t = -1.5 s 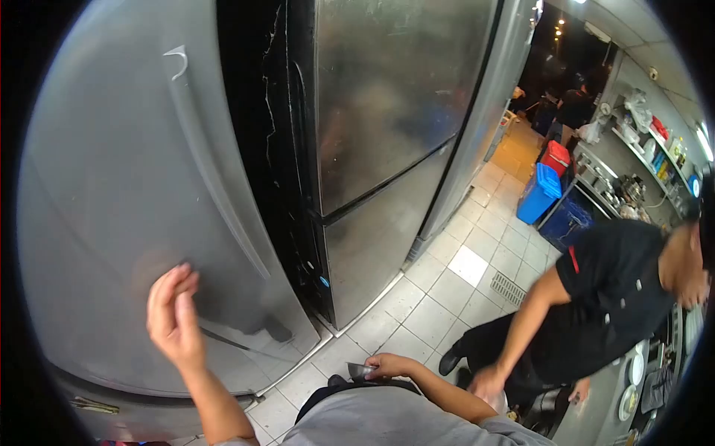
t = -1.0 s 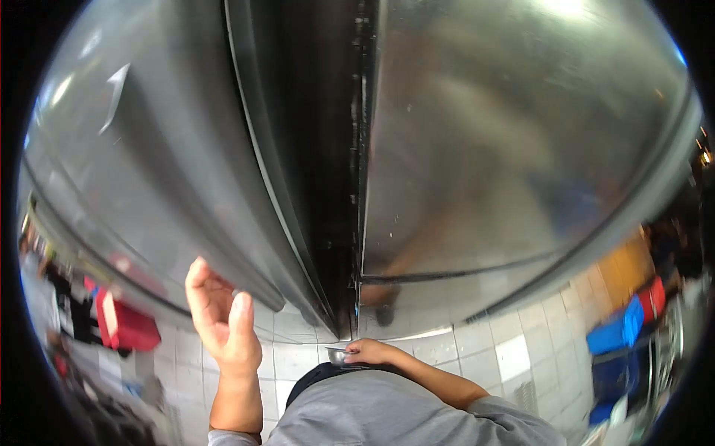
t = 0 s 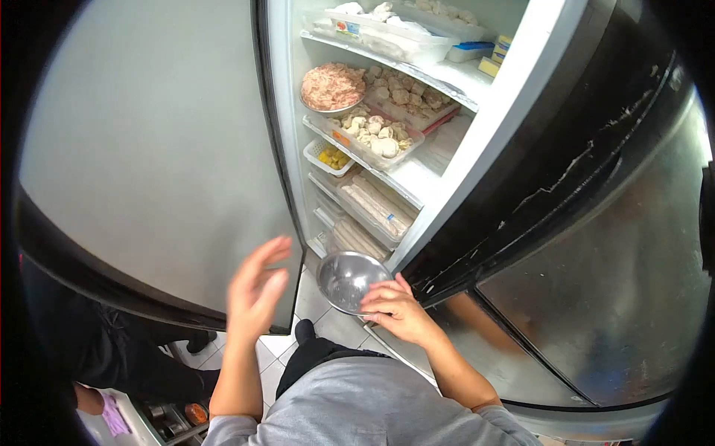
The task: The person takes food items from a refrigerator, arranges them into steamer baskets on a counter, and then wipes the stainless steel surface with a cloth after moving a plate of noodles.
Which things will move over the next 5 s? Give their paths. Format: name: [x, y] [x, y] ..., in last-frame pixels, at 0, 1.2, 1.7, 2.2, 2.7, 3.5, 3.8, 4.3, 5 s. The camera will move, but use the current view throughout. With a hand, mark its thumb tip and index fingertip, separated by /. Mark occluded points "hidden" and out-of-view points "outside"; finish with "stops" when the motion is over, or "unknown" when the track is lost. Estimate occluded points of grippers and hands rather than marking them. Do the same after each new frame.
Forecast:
small steel bowl: [353, 282] [292, 287] [311, 246] [318, 226] [317, 220] [309, 229] stops
dark seaweed-wrapped pieces: hidden hidden hidden hidden [319, 210] [309, 230] stops
left hand: [285, 278]/[278, 241] [274, 288]/[278, 284] [298, 253]/[299, 247] [309, 233]/[309, 227] [312, 228]/[309, 219] [301, 240]/[300, 230] [304, 238]/[304, 228] stops
right hand: [370, 319]/[365, 310] [352, 194]/[360, 189] [345, 194]/[354, 188] [330, 194]/[339, 187] [315, 212]/[317, 198] unknown

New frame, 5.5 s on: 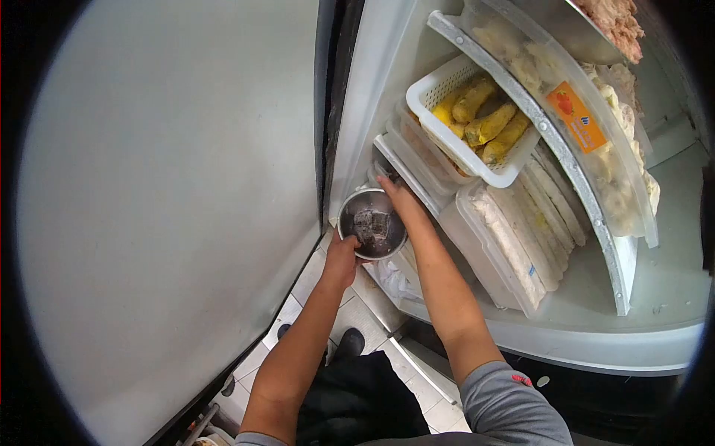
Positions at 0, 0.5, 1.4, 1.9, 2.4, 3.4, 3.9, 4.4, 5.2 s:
small steel bowl: [372, 225] [373, 226] [355, 211] [360, 243] [330, 356] [297, 366] [275, 398] outside [151, 432]
dark seaweed-wrapped pieces: [372, 226] [373, 227] [356, 217] [363, 235] [334, 346] [301, 354] [279, 387] outside [149, 425]
dark-wrapped pink dumplings: hidden hidden [365, 200] [359, 250] [324, 367] [294, 379] [278, 408] outside [160, 438]
left hand: [359, 243]/[355, 222] [357, 244]/[352, 221] [351, 228]/[341, 203] [344, 264]/[343, 235] [300, 376]/[309, 352] [271, 396]/[268, 359] [268, 429]/[253, 393] outside outside/[156, 431]
right hand: [378, 179]/[398, 164] [382, 181]/[396, 168] [365, 211]/[367, 185] [367, 291]/[381, 255] unknown

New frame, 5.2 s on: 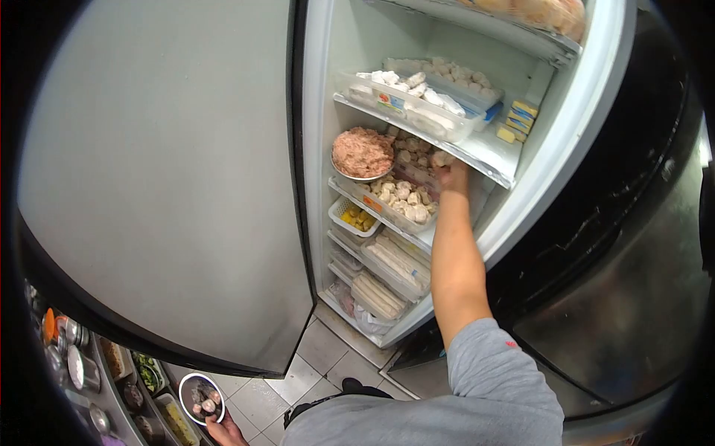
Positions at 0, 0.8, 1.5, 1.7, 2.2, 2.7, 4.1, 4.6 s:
gray refrigerator door: [173, 178] [193, 209] [380, 200] [380, 200] [380, 200] hidden hidden hidden
small steel bowl: [202, 399] [211, 354] [223, 312] [210, 276] [155, 228] [118, 229] [106, 151] [108, 143]
dark seaweed-wrapped pieces: [202, 394] [221, 353] [242, 314] [228, 286] [171, 248] [141, 255] [116, 161] [116, 157]
dark-wrapped pink dumplings: [208, 405] [223, 364] [239, 325] [226, 294] [170, 249] [136, 252] [112, 161] [113, 154]
handful of pale dumplings: [442, 161] [373, 403] [366, 379] [373, 351] hidden hidden [153, 183] [137, 161]
left hand: [213, 415]/[205, 403] [217, 346]/[218, 340] [228, 334]/[227, 318] [214, 302]/[212, 288] [164, 256]/[167, 252] [132, 260]/[135, 259] [108, 161]/[110, 162] [109, 157]/[111, 158]
right hand: [458, 147]/[454, 148] [363, 401]/[363, 392] [353, 382]/[353, 378] [360, 356]/[361, 355] [303, 313]/[304, 314] [222, 254]/[226, 257] [146, 182]/[147, 184] [142, 163]/[143, 163]

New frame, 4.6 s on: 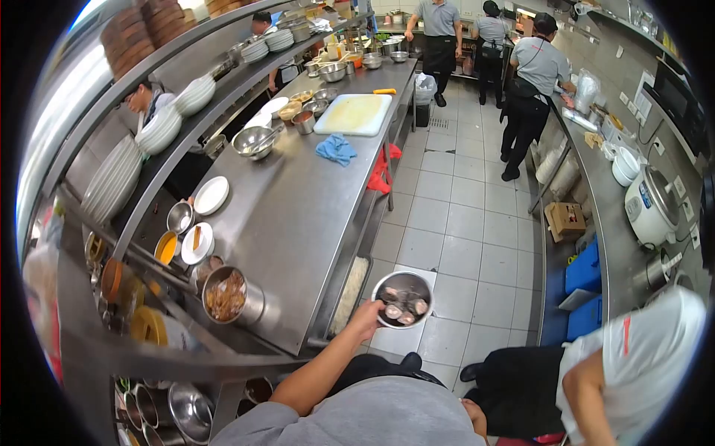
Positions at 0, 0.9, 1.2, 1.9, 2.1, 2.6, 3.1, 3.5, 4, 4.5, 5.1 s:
small steel bowl: [402, 300] [340, 117] [331, 115] stops
dark seaweed-wrapped pieces: [406, 299] [339, 120] [330, 118] [330, 118] [330, 118] [330, 118] [330, 118] [330, 118] [330, 118] [330, 118] hidden
dark-wrapped pink dumplings: [401, 310] [343, 121] [335, 118] stops
handful of pale dumplings: [448, 396] [445, 160] [382, 113] [367, 112] stops
blue cloth: [336, 148] [336, 148] [336, 148] [336, 148] [336, 148] [336, 148] [336, 148] [336, 148] [340, 152] [337, 87] [376, 87]
left hand: [382, 308]/[385, 301] [335, 121]/[332, 120] [325, 118]/[322, 124] [351, 132]/[343, 131] [352, 123]/[345, 123] [345, 97]/[344, 97] [348, 90]/[348, 87] [339, 83]/[337, 81] [344, 141]/[336, 144] [338, 81]/[329, 80] [371, 75]/[372, 79]
right hand: [453, 408]/[455, 404] [440, 149]/[439, 147] [382, 102]/[378, 99] [364, 96]/[358, 97] [361, 96]/[356, 97] [400, 93]/[398, 95] [452, 117]/[452, 119] [428, 105]/[426, 106] [420, 112]/[419, 114] [428, 110]/[427, 112] [469, 127]/[468, 130]

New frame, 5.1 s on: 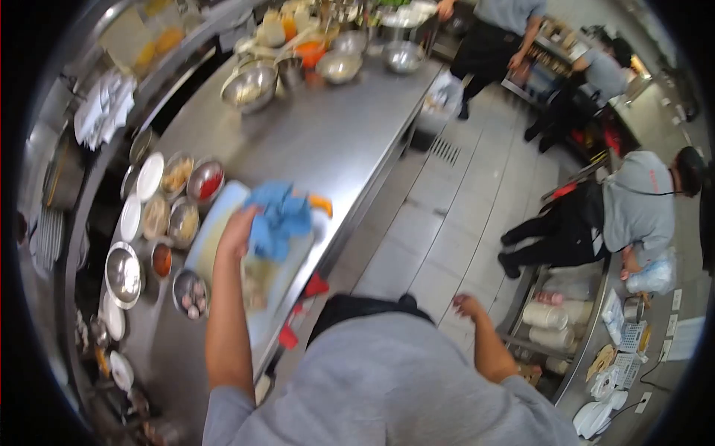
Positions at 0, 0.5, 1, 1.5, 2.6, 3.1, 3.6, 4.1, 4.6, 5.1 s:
blue cloth: [278, 220] [309, 208] [408, 244] [396, 258] [292, 251] [217, 354] [203, 357] [208, 363] stops
left hand: [257, 208]/[265, 207] [301, 202]/[299, 192] [410, 248]/[396, 242] [382, 251]/[396, 247] [305, 262]/[302, 250] [203, 368]/[196, 355] [213, 354]/[209, 352] [221, 355]/[213, 361] [251, 379]/[249, 382] [214, 368]/[208, 368]
right hand: [454, 301]/[451, 300] [492, 304]/[491, 303] [491, 307]/[488, 307] [493, 307]/[491, 308] [413, 262]/[411, 257] [346, 215]/[341, 210] [303, 146]/[296, 146] outside outside outside

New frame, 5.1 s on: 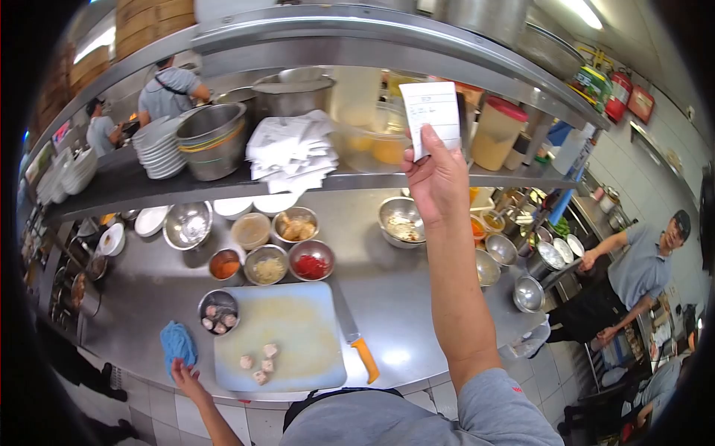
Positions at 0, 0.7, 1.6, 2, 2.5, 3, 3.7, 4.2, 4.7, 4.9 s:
blue cloth: [178, 347] [178, 347] [195, 347] [194, 341] stops
white paper order ticket: [431, 116] [298, 55] [298, 55] [298, 55] [298, 55] [298, 55] hidden hidden hidden hidden
stack of dark bamboo steamer baskets: hidden hidden hidden hidden hidden hidden hidden [55, 103] [76, 165] [97, 203]
left hand: [181, 366]/[176, 359] [157, 360]/[154, 352] [182, 333]/[178, 322] [57, 153]/[58, 121] unknown
right hand: [429, 128]/[426, 119] [316, 94]/[315, 101] [262, 376]/[261, 372] [317, 335]/[317, 329] [355, 341]/[360, 335] [96, 267]/[103, 254] unknown

